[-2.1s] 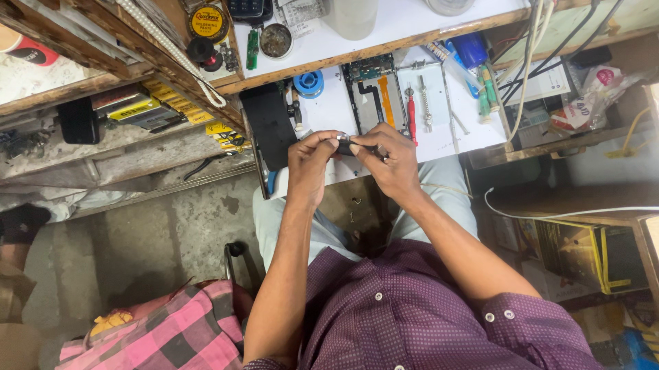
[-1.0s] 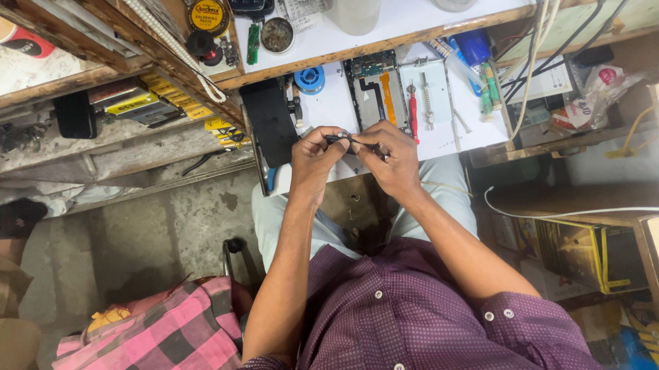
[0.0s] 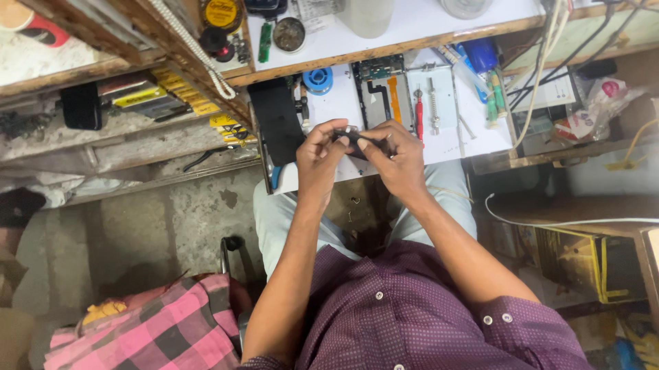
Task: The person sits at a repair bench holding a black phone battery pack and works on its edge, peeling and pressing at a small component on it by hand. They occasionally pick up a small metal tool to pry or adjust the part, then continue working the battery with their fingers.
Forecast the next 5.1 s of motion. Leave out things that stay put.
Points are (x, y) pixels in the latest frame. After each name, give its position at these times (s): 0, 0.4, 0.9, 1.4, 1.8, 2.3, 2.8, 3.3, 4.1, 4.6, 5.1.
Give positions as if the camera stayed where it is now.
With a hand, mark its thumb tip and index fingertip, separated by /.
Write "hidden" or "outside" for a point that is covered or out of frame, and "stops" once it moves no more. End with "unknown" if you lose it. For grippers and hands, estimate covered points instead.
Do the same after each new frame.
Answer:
black phone battery: (355, 143) (356, 140) (349, 139) (347, 141) (347, 140) (344, 140) (344, 141) (345, 148) (347, 158) (346, 161) (347, 165)
metal tweezers: (385, 147) (389, 135) (383, 147) (381, 152) (381, 151) (381, 152) (382, 153) (386, 140) (387, 143) (388, 160) (385, 171)
left hand: (348, 134)/(348, 116) (335, 127)/(322, 120) (348, 138)/(348, 136) (344, 140)/(347, 138) (342, 142)/(345, 141) (342, 140)/(346, 141) (342, 139)/(347, 140) (338, 142)/(317, 127) (346, 144)/(342, 131) (346, 148)/(344, 137) (348, 152)/(347, 140)

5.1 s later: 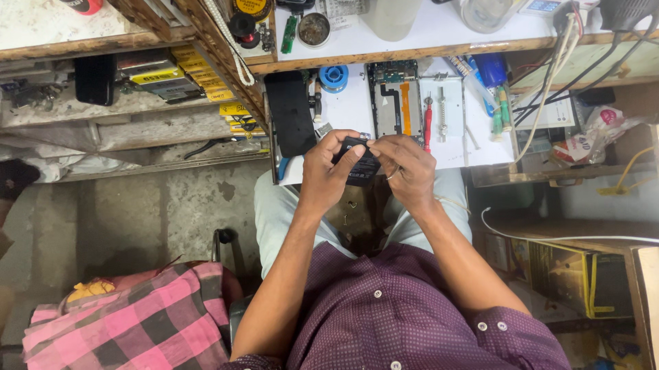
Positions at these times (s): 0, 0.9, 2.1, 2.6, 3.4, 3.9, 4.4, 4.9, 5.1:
metal tweezers: (394, 170) (401, 179) (401, 192) (400, 193) (430, 145) (421, 143) (420, 145) (423, 143) (425, 141)
left hand: (361, 148)/(360, 138) (363, 154)/(363, 144) (369, 159)/(369, 149) (370, 159)/(370, 150) (366, 150)/(365, 141) stops
right hand: (374, 150)/(373, 142) (379, 152)/(383, 146) (382, 164)/(389, 155) (384, 167)/(387, 158) (390, 154)/(385, 143) (381, 149)/(378, 143) (379, 148)/(377, 142) (383, 149)/(377, 143) (390, 151)/(380, 146)

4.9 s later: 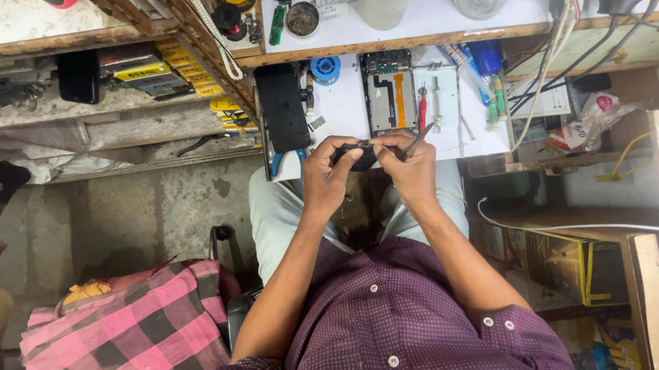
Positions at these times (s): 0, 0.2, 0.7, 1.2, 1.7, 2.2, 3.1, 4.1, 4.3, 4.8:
black phone battery: (361, 157) (362, 160) (364, 163) (363, 166) (363, 166) (363, 167) (364, 168) (364, 176) (364, 175) (368, 142)
metal tweezers: (416, 142) (418, 139) (419, 134) (418, 131) (419, 131) (417, 131) (417, 134) (401, 182) (406, 174) (423, 145)
right hand: (377, 148)/(371, 142) (384, 149)/(374, 145) (385, 147)/(377, 147) (380, 153)/(379, 154) (382, 155)/(378, 154) (379, 153)/(381, 156) (382, 155)/(377, 152) (379, 162)/(374, 151) (378, 160)/(382, 151) (382, 150)/(378, 144)

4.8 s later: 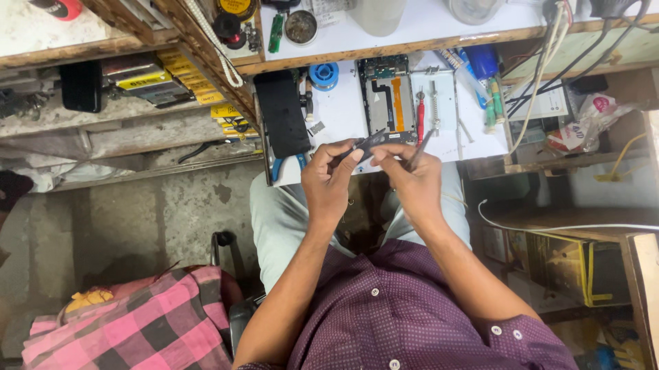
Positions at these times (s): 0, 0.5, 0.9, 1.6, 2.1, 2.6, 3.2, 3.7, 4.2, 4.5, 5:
black phone battery: (367, 147) (369, 147) (370, 146) (373, 147) (375, 154) (368, 165) (368, 175) (370, 190) (372, 198) (373, 222) (375, 245)
metal tweezers: (420, 149) (419, 139) (419, 140) (426, 141) (427, 144) (428, 149) (417, 146) (414, 148) (419, 154) (418, 180) (410, 198)
left hand: (358, 153)/(353, 148) (362, 159)/(360, 153) (364, 161)/(364, 151) (367, 164)/(369, 155) (369, 164)/(368, 156) (362, 158)/(357, 150) (361, 156)/(359, 143) (362, 170)/(364, 154) (365, 180)/(366, 167) (369, 207)/(369, 199) (370, 229)/(368, 215)
right hand: (380, 155)/(376, 149) (375, 154)/(371, 155) (377, 155)/(375, 156) (382, 158)/(382, 158) (383, 160)/(382, 160) (386, 153)/(392, 144) (380, 156)/(379, 146) (379, 167)/(377, 160) (385, 174)/(383, 172) (388, 200)/(390, 201) (391, 221)/(393, 224)

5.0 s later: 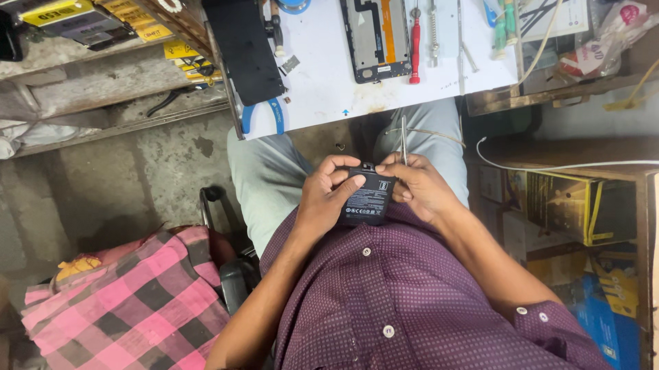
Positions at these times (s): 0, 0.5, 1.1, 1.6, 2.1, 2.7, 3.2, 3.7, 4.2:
black phone battery: (367, 196) (366, 199) (364, 188) (373, 158) (377, 153) (372, 175) (370, 181) (377, 169) (378, 167)
metal tweezers: (404, 142) (400, 145) (409, 151) (406, 216) (406, 224) (405, 219) (421, 170) (423, 176) (436, 162)
left hand: (361, 180)/(357, 164) (357, 185)/(351, 168) (354, 177)/(352, 168) (352, 180)/(348, 183) (361, 188)/(352, 190) (354, 184)/(363, 178) (364, 178)/(364, 166) (367, 173)/(361, 163) (364, 180)/(370, 172)
right hand: (383, 169)/(385, 172) (380, 173)/(384, 175) (376, 176)/(376, 169) (383, 179)/(392, 181) (392, 178)/(406, 184) (380, 185)/(389, 178) (380, 180)/(383, 169) (384, 172)/(391, 164) (387, 171)/(393, 162)

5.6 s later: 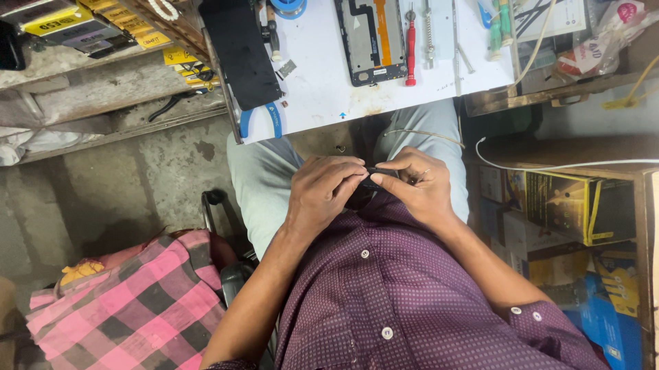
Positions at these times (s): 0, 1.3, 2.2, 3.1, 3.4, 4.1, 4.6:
black phone battery: (375, 178) (378, 184) (379, 183) (378, 195) stops
metal tweezers: (409, 177) (421, 161) (425, 167) (419, 154) (414, 151) (409, 160) (410, 186)
left hand: (363, 177)/(359, 170) (363, 180)/(366, 172) (362, 199)/(374, 189) (363, 173)/(365, 167) (362, 166)/(363, 168) (363, 171)/(365, 170) (368, 174)/(368, 175)

